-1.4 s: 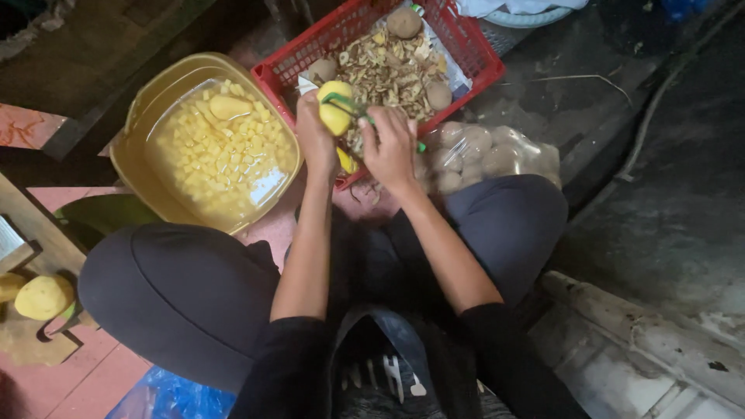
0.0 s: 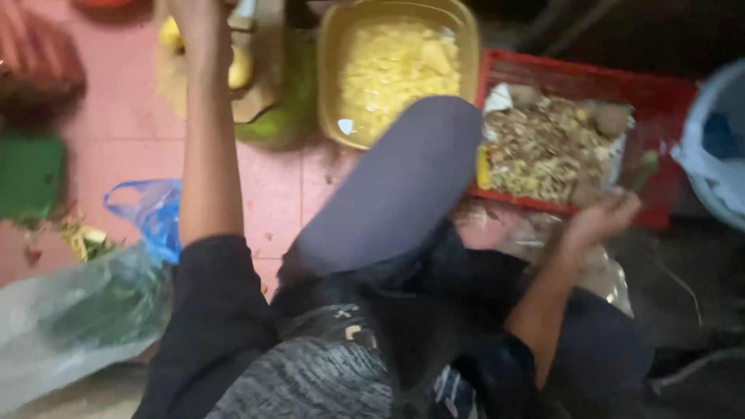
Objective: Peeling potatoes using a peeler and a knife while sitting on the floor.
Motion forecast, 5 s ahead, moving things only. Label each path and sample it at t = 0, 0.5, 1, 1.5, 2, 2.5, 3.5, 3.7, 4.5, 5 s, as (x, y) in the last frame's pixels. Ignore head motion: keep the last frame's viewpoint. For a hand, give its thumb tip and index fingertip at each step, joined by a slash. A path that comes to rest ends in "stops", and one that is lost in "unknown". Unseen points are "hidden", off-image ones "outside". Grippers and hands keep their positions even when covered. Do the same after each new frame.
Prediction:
green vegetable peeler: (638, 179) (658, 181) (707, 156) (678, 161) (675, 168) (647, 153) (603, 143) (611, 139) (576, 144) (572, 139)
oval potato: (524, 98) (524, 98) (524, 98) (514, 98) (548, 101) (607, 106) (556, 126) (555, 124) stops
right hand: (621, 191)/(623, 189) (639, 191)/(640, 191) (707, 166)/(687, 166) (684, 174)/(663, 172) (663, 180)/(655, 178) (637, 165)/(650, 162) (601, 156)/(608, 153) (607, 156)/(615, 152) (579, 154)/(589, 147) (575, 152)/(584, 148)

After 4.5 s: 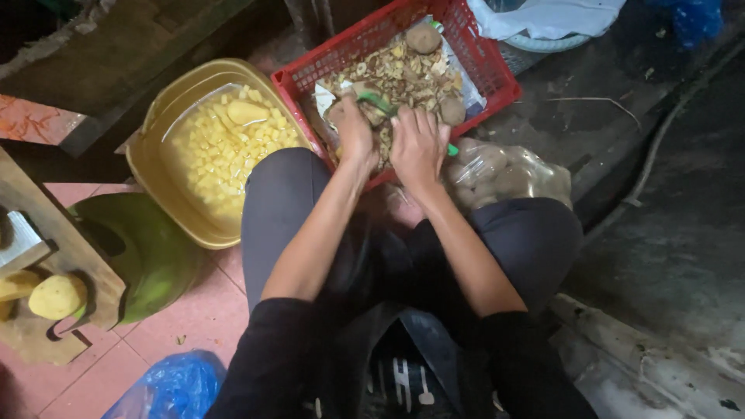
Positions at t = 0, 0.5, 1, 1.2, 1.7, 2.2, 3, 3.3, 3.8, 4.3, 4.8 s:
green vegetable peeler: (391, 113) (385, 112) (398, 113) (392, 113) (414, 94) (405, 95) (432, 84) (396, 98) (418, 84) (385, 81) (443, 55)
oval potato: (369, 107) (369, 105) (368, 101) (369, 104) (391, 112) (377, 107) (380, 107) (368, 104) (343, 73) (356, 59) (347, 46)
left hand: (347, 90)/(370, 93) (347, 94)/(363, 96) (343, 85)/(368, 87) (349, 89)/(367, 86) (370, 93)/(386, 94) (357, 85)/(370, 90) (357, 91)/(374, 90) (354, 89)/(372, 89) (314, 64)/(329, 64) (349, 54)/(332, 58) (335, 23)/(331, 40)
right hand: (399, 119)/(402, 109) (395, 121)/(399, 112) (405, 123)/(412, 110) (398, 124)/(403, 109) (416, 107)/(422, 95) (413, 108)/(416, 95) (432, 109)/(438, 86) (399, 112)/(404, 103) (421, 96)/(429, 79) (360, 88)/(373, 80) (432, 50)/(436, 43)

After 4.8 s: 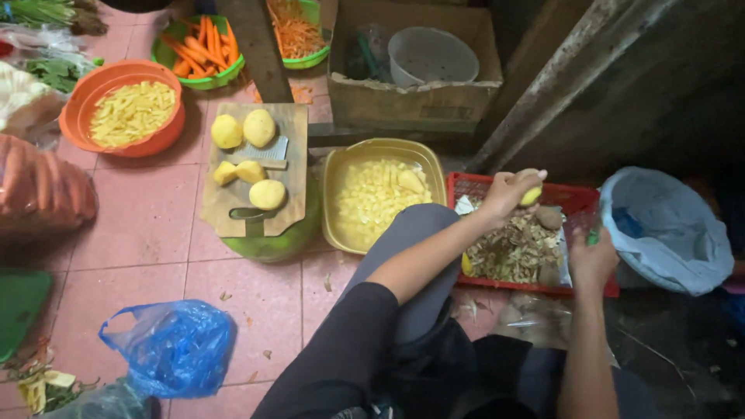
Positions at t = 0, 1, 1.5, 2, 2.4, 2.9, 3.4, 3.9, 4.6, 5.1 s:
green vegetable peeler: (594, 232) (542, 240) (539, 244) (554, 238) (581, 235) (580, 243) (587, 243) (575, 241) (562, 230) (566, 233)
oval potato: (527, 187) (508, 226) (503, 222) (520, 227) (522, 224) (520, 225) (514, 226) (514, 216) (516, 222) (521, 225)
left hand: (538, 171)/(519, 178) (501, 209)/(511, 223) (486, 200)/(506, 214) (520, 208)/(525, 224) (514, 206)/(533, 220) (513, 207)/(523, 213) (509, 207)/(511, 212) (508, 195)/(517, 203) (513, 202)/(524, 213) (520, 204)/(528, 218)
right hand: (588, 224)/(591, 222) (532, 246)/(542, 244) (528, 243)/(538, 239) (542, 237)/(546, 241) (581, 243)/(586, 239) (575, 250)/(579, 257) (582, 246)/(584, 252) (571, 249)/(581, 247) (561, 240)/(567, 239) (563, 239)/(566, 239)

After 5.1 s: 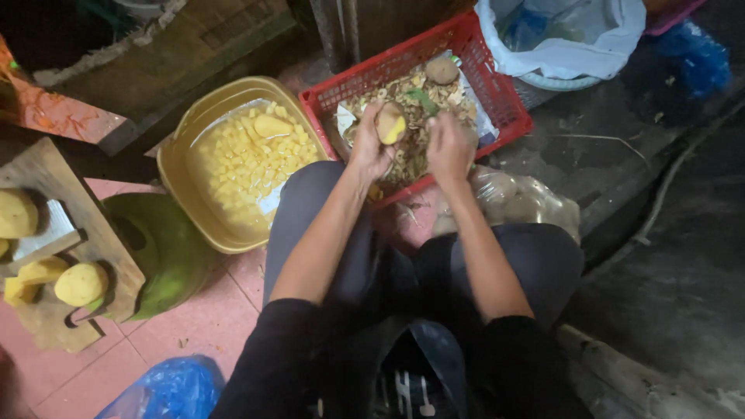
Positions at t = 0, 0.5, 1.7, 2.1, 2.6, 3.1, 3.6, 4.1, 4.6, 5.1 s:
green vegetable peeler: (433, 111) (404, 126) (451, 103) (425, 113) (395, 133) (399, 126) (435, 106) (426, 106) (422, 110) (438, 106)
oval potato: (390, 123) (390, 123) (387, 121) (388, 124) (384, 125) (382, 124) (379, 122) (379, 118) (374, 117) (383, 118)
left hand: (377, 100)/(393, 111) (376, 103)/(394, 110) (369, 98)/(395, 107) (367, 107)/(385, 108) (369, 108)/(385, 109) (364, 107)/(377, 107) (361, 108)/(381, 106) (359, 105)/(371, 104) (359, 102)/(368, 104) (366, 102)/(381, 101)
right hand: (433, 119)/(437, 116) (413, 135)/(416, 124) (449, 114)/(456, 105) (423, 122)/(428, 119) (402, 141)/(407, 127) (408, 133)/(412, 130) (434, 121)/(436, 117) (426, 124)/(430, 121) (424, 125)/(427, 126) (433, 121)/(439, 117)

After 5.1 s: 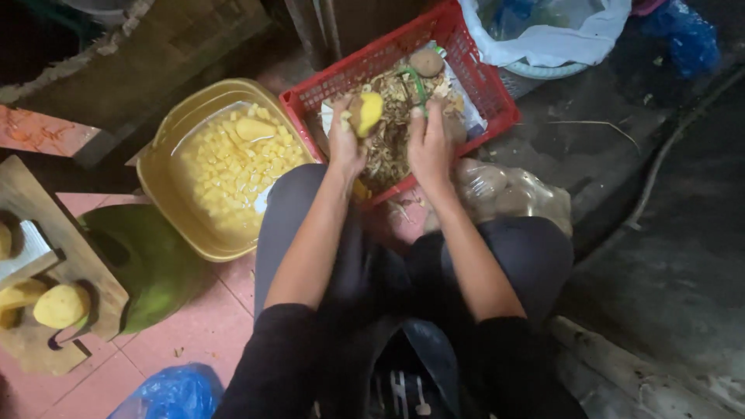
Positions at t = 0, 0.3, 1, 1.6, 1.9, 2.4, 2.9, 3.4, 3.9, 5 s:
green vegetable peeler: (420, 97) (417, 131) (384, 116) (419, 100) (380, 121) (406, 108) (370, 125) (378, 112) (400, 103) (396, 111)
oval potato: (365, 113) (396, 110) (355, 104) (368, 111) (358, 105) (365, 108) (350, 110) (361, 114) (366, 114) (360, 108)
left hand: (347, 98)/(362, 96) (388, 100)/(378, 90) (326, 89)/(353, 94) (348, 93)/(368, 97) (335, 92)/(354, 95) (345, 90)/(359, 92) (328, 96)/(352, 97) (339, 90)/(366, 94) (345, 96)/(355, 101) (332, 92)/(363, 93)
right hand: (416, 112)/(422, 108) (399, 123)/(402, 126) (391, 129)/(396, 114) (419, 108)/(425, 97) (386, 133)/(389, 119) (412, 118)/(415, 110) (379, 130)/(383, 118) (385, 123)/(389, 113) (408, 114)/(414, 106) (401, 124)/(408, 113)

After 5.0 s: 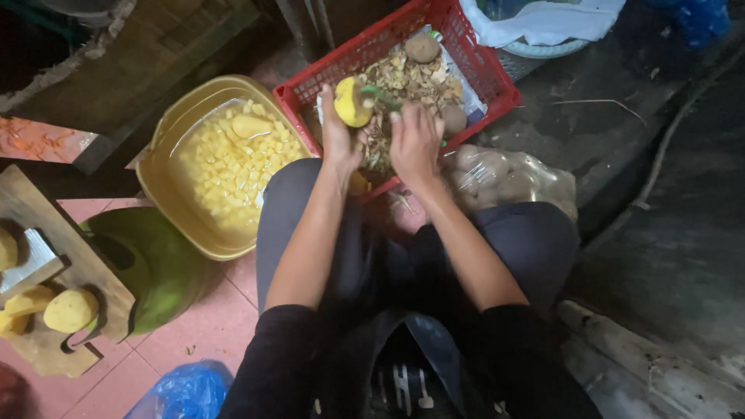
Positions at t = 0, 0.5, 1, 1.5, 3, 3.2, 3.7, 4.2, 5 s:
green vegetable peeler: (390, 102) (391, 97) (416, 89) (420, 86) (435, 86) (399, 99) (406, 91) (419, 85) (367, 118)
oval potato: (354, 101) (360, 108) (371, 111) (365, 108) (360, 99) (364, 111) (363, 113) (352, 104) (345, 106)
left hand: (324, 86)/(357, 86) (339, 91)/(369, 100) (349, 91)/(371, 92) (341, 88)/(370, 89) (339, 84)/(362, 87) (343, 88)/(362, 91) (348, 92)/(359, 92) (327, 83)/(354, 85) (323, 87)/(349, 95)
right hand: (396, 116)/(403, 104) (401, 113)/(402, 103) (420, 104)/(427, 91) (421, 101)/(427, 96) (432, 100)/(440, 91) (407, 111)/(413, 107) (413, 109)/(416, 104) (420, 101)/(427, 94) (375, 129)/(378, 113)

